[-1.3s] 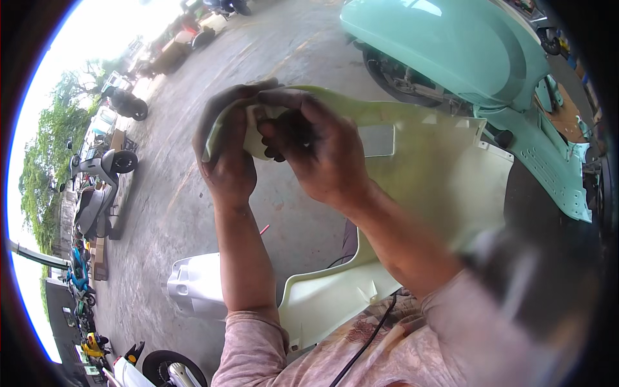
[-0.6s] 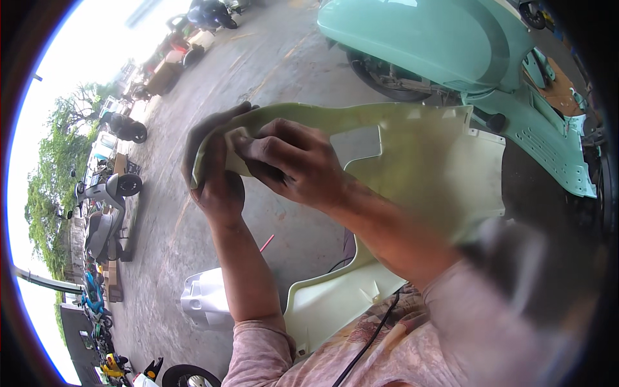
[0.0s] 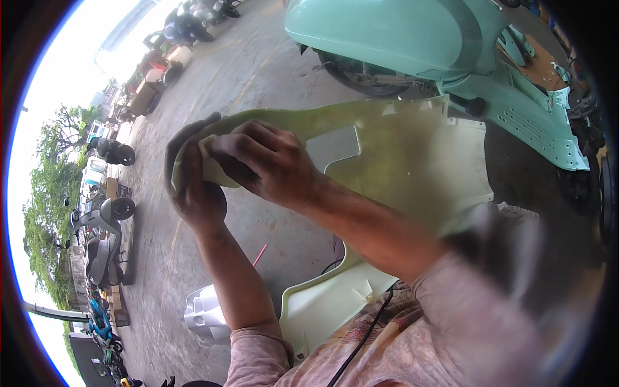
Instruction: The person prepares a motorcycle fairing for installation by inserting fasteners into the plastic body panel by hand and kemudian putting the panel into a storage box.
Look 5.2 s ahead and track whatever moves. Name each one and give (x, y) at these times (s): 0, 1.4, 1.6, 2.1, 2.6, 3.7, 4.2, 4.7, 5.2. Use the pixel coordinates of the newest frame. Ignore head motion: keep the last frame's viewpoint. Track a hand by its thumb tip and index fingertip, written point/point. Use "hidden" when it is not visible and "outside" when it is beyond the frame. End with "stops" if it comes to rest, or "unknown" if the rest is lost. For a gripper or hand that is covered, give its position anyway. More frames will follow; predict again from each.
pale green plastic fairing panel: (392, 169) (403, 174) (406, 173) (406, 170) (403, 175) (402, 177) (391, 188) (394, 186) (397, 185)
left hand: (186, 149)/(199, 123) (182, 149)/(200, 129) (181, 152)/(199, 129) (175, 154)/(197, 131) (176, 158)/(189, 133) (171, 173)/(179, 145) (168, 174)/(177, 145) (165, 178)/(175, 149) (172, 173)/(183, 145)
right hand: (221, 162)/(219, 149) (333, 145)/(327, 143) (337, 141)/(331, 140) (338, 135)/(331, 135) (339, 128)/(336, 126) (333, 130)/(331, 126) (343, 131)/(329, 97) (337, 138)/(325, 110) (334, 123)/(331, 110)

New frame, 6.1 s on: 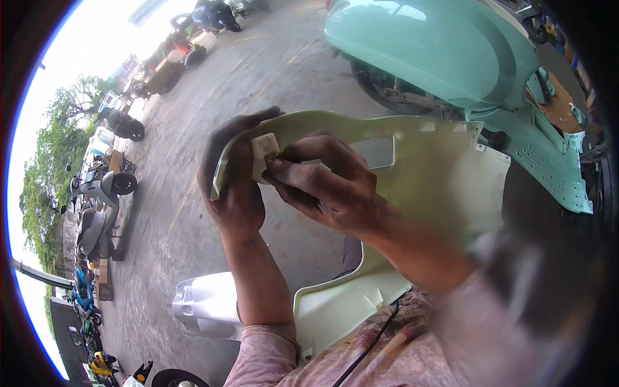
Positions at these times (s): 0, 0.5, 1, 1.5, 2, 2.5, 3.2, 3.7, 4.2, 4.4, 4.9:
pale green plastic fairing panel: (421, 184) (429, 181) (452, 185) (448, 202) (420, 209) (391, 213) (414, 189) (413, 188) (437, 186) (439, 188) (417, 189)
small metal clip nut: (270, 158) (274, 159) (248, 148) (185, 130) (150, 153) hidden hidden hidden hidden hidden (184, 241)
left hand: (236, 142)/(254, 119) (246, 145)/(264, 122) (221, 140)/(240, 114) (186, 128)/(189, 99) (129, 166)/(136, 134) (309, 114)/(287, 120) (347, 107)/(320, 94) (340, 105)/(308, 94) (336, 125)/(316, 125) (338, 138)/(321, 137) (315, 176)/(303, 157)
right hand: (275, 185)/(278, 172) (287, 181)/(292, 167) (324, 172)/(337, 128) (483, 165)/(506, 152) (402, 117)/(406, 105) (386, 116)/(395, 101) (487, 257)/(488, 253) (475, 252)/(476, 250) (493, 264)/(499, 262) (483, 268)/(486, 265) (480, 269)/(482, 266)

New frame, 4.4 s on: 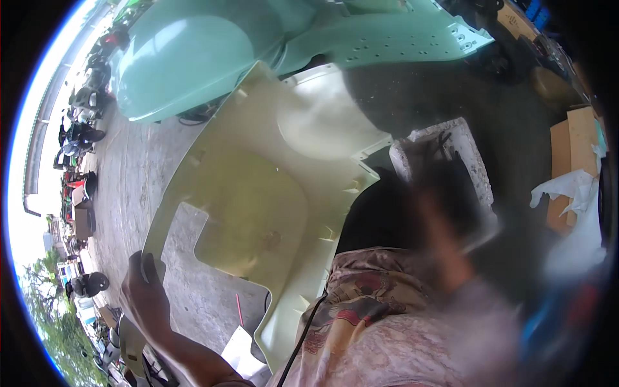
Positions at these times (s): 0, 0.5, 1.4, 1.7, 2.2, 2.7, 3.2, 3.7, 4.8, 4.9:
pale green plastic fairing panel: (266, 189) (223, 230) (222, 230) (212, 227) (212, 238) (213, 242) (214, 248) (220, 242) (228, 266) (229, 266)
small metal clip nut: hidden hidden hidden (192, 266) (171, 280) (167, 285) stops
left hand: (145, 256)/(144, 257) (163, 282)/(149, 275) (163, 282)/(147, 275) (169, 289)/(150, 280) (167, 295)/(150, 279) (167, 299)/(149, 279) (171, 296)/(148, 280) (175, 295)/(147, 275) (175, 288)/(150, 274) (174, 287)/(150, 274)
right hand: (410, 183)/(411, 177) (411, 182)/(412, 176) (257, 228)/(255, 230) (195, 266)/(196, 266) (182, 286)/(176, 281) (173, 288)/(173, 288) (174, 287)/(174, 284) (169, 288)/(172, 290) (175, 284)/(149, 281) (174, 283)/(149, 280)

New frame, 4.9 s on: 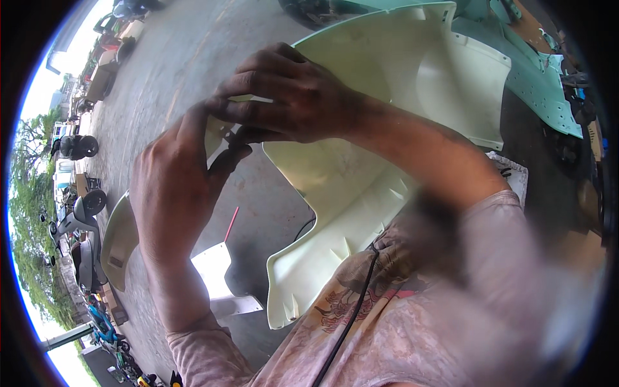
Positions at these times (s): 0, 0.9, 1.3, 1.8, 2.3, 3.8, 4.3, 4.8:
pale green plastic fairing panel: (358, 155) (356, 152) (354, 152) (358, 155) (395, 100) (348, 113) (371, 108) (350, 112)
small metal clip nut: (116, 261) (114, 253) (108, 252) (102, 252) (110, 227) hidden hidden hidden
small metal clip nut: (229, 136) (229, 125) (227, 127) (225, 115) (223, 103) hidden hidden hidden
left hand: (241, 148)/(215, 111) (232, 142)/(214, 108) (243, 130)/(218, 99) (246, 125)/(221, 96) (234, 118)/(220, 85) (209, 49)/(181, 34) (205, 72)/(189, 81) (155, 136)/(149, 147)
right hand: (241, 142)/(215, 115) (240, 134)/(219, 104) (241, 124)/(222, 89) (238, 122)/(223, 88) (270, 119)/(262, 82) (466, 169)/(463, 169) (474, 172)/(478, 171) (502, 173)/(505, 170)

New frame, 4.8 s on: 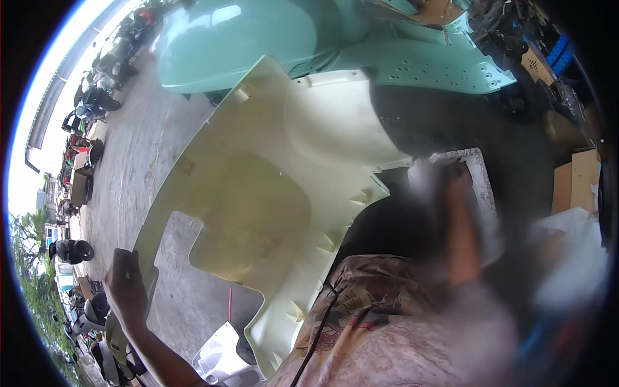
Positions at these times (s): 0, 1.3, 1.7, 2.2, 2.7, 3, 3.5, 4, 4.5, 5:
pale green plastic fairing panel: (266, 193) (289, 181) (292, 187) (257, 197) (262, 209) (263, 211) (269, 213) (273, 218) (251, 236) (260, 224)
small metal clip nut: hidden hidden hidden hidden (191, 201) (194, 198) (196, 198) (201, 190) (192, 196) hidden
left hand: (132, 254)/(130, 262) (175, 225)/(144, 203) (181, 198)/(168, 180) (183, 212)/(168, 193) (184, 211)/(167, 197) (192, 209)/(169, 197) (192, 211)/(170, 192) (197, 204)/(176, 192) (195, 200)/(174, 190) (195, 193)/(173, 193)
right hand: (454, 168)/(457, 164) (157, 183)/(156, 172) (189, 177)/(184, 163) (203, 205)/(201, 197) (200, 204)/(196, 195) (202, 196)/(196, 192) (202, 197)/(199, 191) (209, 190)/(204, 188) (214, 178)/(205, 162) (200, 179)/(184, 171)

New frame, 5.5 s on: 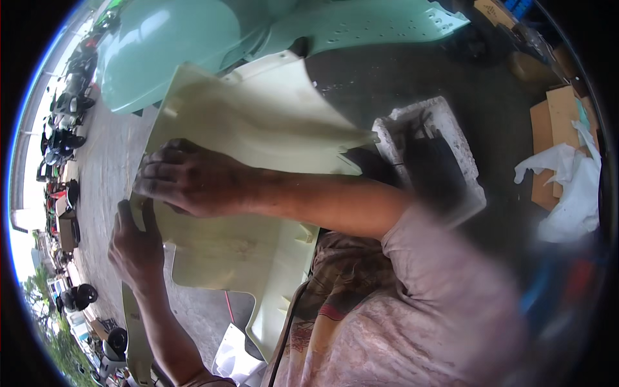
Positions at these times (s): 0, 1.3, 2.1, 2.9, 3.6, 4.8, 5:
pale green plastic fairing panel: (242, 218) (220, 198) (224, 200) (226, 225) (224, 227) (239, 189) (232, 194)
small metal clip nut: hidden hidden (135, 220) hidden hidden (140, 205) (131, 209)
small metal clip nut: hidden hidden hidden (308, 233) (312, 234) (307, 245) (304, 250)
left hand: (144, 205)/(129, 211) (125, 199)/(113, 183) (135, 217)/(126, 208) (148, 202)/(135, 199) (148, 202)/(138, 198) (140, 204)/(133, 194) (133, 206)/(125, 194)
right hand: (165, 202)/(145, 190) (389, 137)/(389, 135) (396, 134)/(395, 129) (311, 235)/(309, 229) (317, 234)/(315, 230) (362, 189)/(359, 177) (406, 143)/(406, 141)

